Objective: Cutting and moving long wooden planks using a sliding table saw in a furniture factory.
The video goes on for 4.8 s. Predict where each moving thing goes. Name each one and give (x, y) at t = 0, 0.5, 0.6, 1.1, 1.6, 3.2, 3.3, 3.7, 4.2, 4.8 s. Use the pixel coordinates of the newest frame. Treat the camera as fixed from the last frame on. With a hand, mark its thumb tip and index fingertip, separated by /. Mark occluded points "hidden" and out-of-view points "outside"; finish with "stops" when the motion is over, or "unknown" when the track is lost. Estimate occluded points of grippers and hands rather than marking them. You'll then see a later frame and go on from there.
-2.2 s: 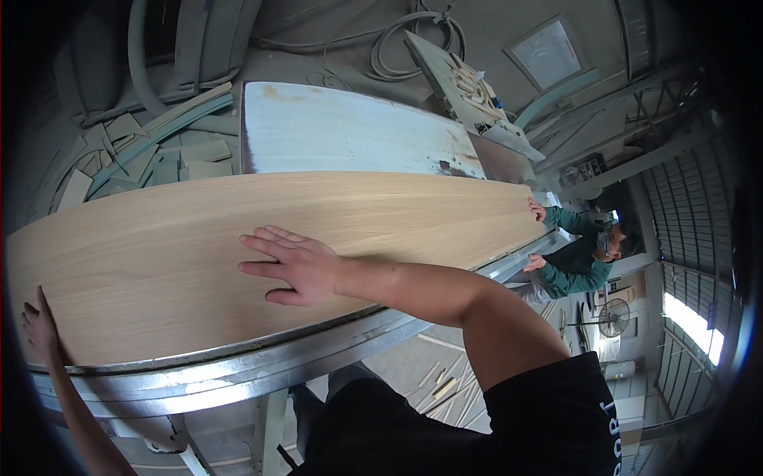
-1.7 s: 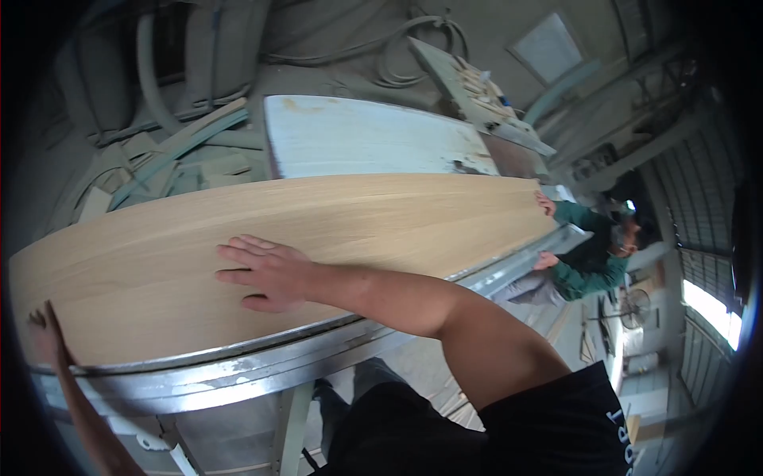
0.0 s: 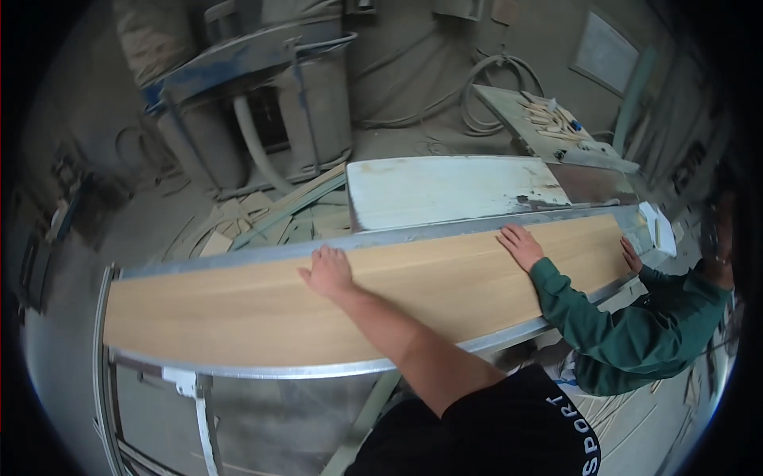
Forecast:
long light oak plank: (376, 297) (633, 187) stops
left hand: outside (201, 471)/(182, 470) (200, 467)/(183, 468) (189, 442)/(184, 442) (219, 471)/outside (537, 315)/(526, 320) (572, 335)/(562, 332) (619, 375)/(610, 374) (632, 408)/(628, 407) (621, 466)/(616, 462)
right hand: (305, 266)/(321, 252) (351, 388)/(346, 367) (388, 420)/(386, 401) (463, 422)/(470, 413) (505, 451)/(503, 445) outside outside outside (563, 475)/outside outside

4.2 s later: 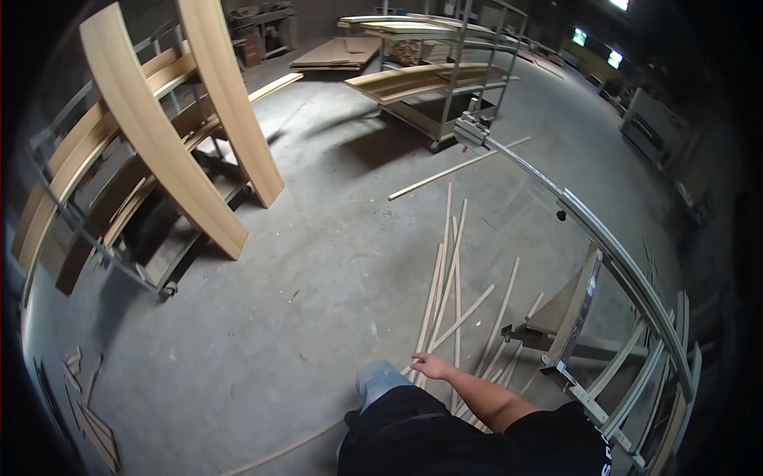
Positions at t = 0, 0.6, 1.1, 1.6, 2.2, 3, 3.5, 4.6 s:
metal sliding saw carriage with crosscut fence: (632, 274) (632, 274) (594, 356) (588, 399) (570, 438) outside stops
left hand: (301, 472)/(297, 470) (256, 380)/(258, 384) unknown
right hand: (411, 368)/(414, 359) (382, 270)/(396, 260) (424, 215)/(452, 217) (387, 246)/(414, 252) (334, 265)/(362, 276) (417, 203)/(437, 207) (485, 185)/(496, 186) (535, 79)/(529, 79)

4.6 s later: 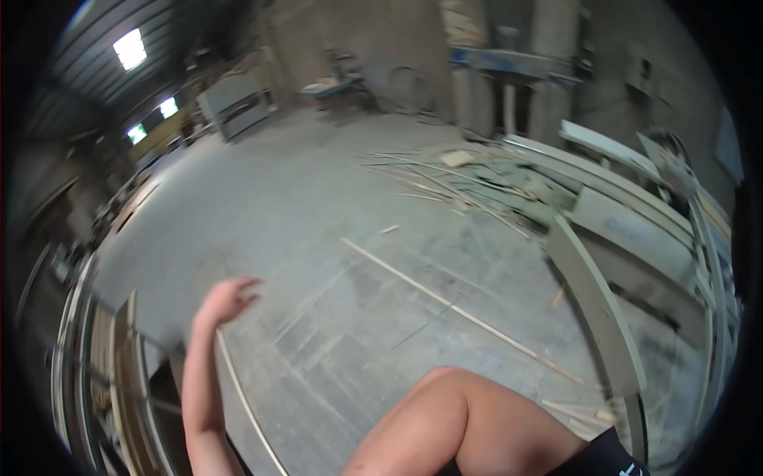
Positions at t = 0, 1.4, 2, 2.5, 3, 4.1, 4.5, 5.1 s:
left hand: (255, 298)/(257, 284) (449, 141)/(469, 139) (381, 256)/(390, 254) (378, 191)/(380, 204) (404, 197)/(406, 199) (478, 42)/(473, 48) (487, 40)/(480, 45) (493, 49)/(487, 55)

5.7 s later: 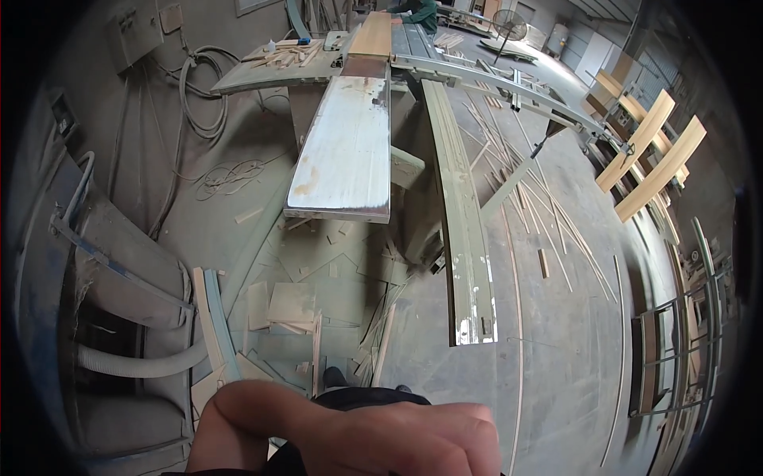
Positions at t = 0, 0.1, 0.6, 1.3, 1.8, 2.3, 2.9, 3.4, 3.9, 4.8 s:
left hand: outside outside (335, 354)/(333, 353) (279, 396)/(281, 397) (257, 424)/(258, 422) (262, 452)/(261, 447) (262, 427)/(263, 422) (264, 401)/(266, 395) (268, 389)/(271, 384) (270, 376)/(270, 372)
right hand: (446, 409)/(447, 407) (445, 408)/(447, 406) (437, 403)/(436, 400) (415, 307)/(412, 311) (395, 180)/(401, 184) (413, 182)/(416, 186) (270, 396)/(268, 389) (394, 341)/(393, 341) (393, 358)/(393, 358) (351, 332)/(351, 322)

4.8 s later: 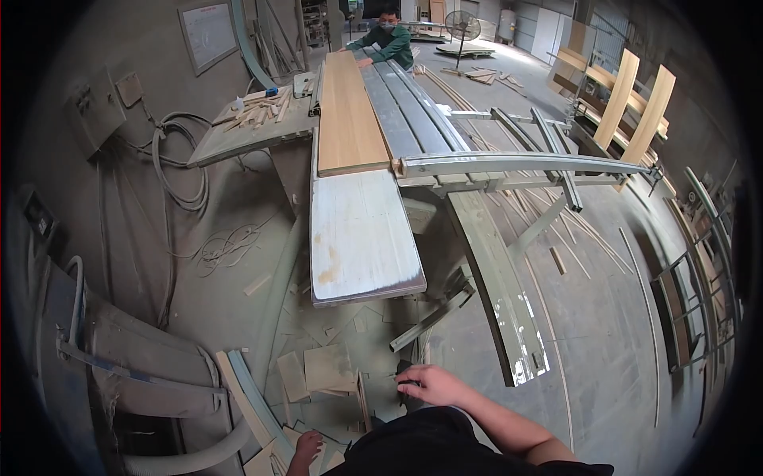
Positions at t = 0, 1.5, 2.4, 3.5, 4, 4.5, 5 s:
long light oak plank: (348, 111) (348, 133) hidden (351, 146) (353, 151) (354, 164) (359, 164)
metal sliding saw carriage with crosscut fence: (525, 162) (525, 162) (525, 162) (550, 218) (555, 233) (565, 257) (570, 265)
left hand: (320, 436)/(319, 432) (322, 245)/(304, 239) unknown
right hand: (402, 390)/(398, 379) (369, 264)/(362, 233) unknown

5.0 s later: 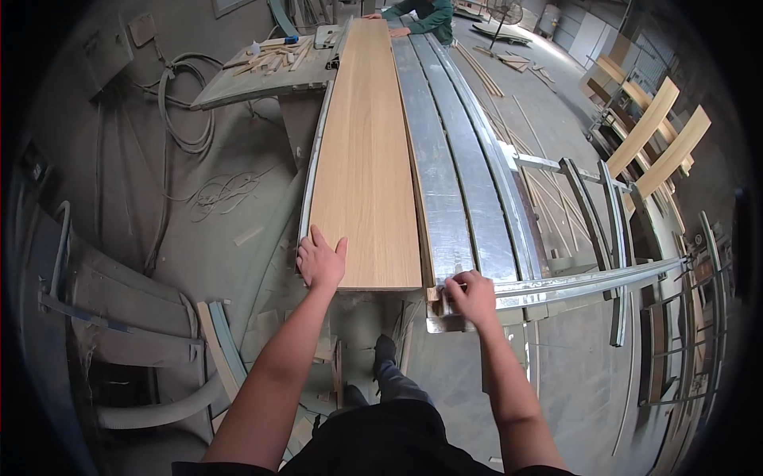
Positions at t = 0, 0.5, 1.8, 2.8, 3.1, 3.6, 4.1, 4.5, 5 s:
long light oak plank: (368, 129) (367, 142) (367, 150) (370, 171) (367, 173) (361, 204) (363, 210) (368, 196) (365, 196)
metal sliding saw carriage with crosscut fence: (578, 284) (583, 426) stops
left hand: (342, 242)/(310, 228) (343, 264)/(311, 249) (322, 317)/(328, 313) (330, 341)/(332, 340) (324, 350)/(328, 349) (310, 361)/(319, 358) (309, 345)/(317, 341) (322, 368)/(329, 364) (319, 372)/(327, 369)
right hand: (446, 286)/(455, 289) (406, 295)/(396, 294) (403, 318)/(395, 316) (412, 340)/(405, 337) (405, 350)/(398, 347) (396, 363)/(388, 360) (407, 346)/(399, 343) (408, 367)/(401, 363) (403, 372)/(397, 369)

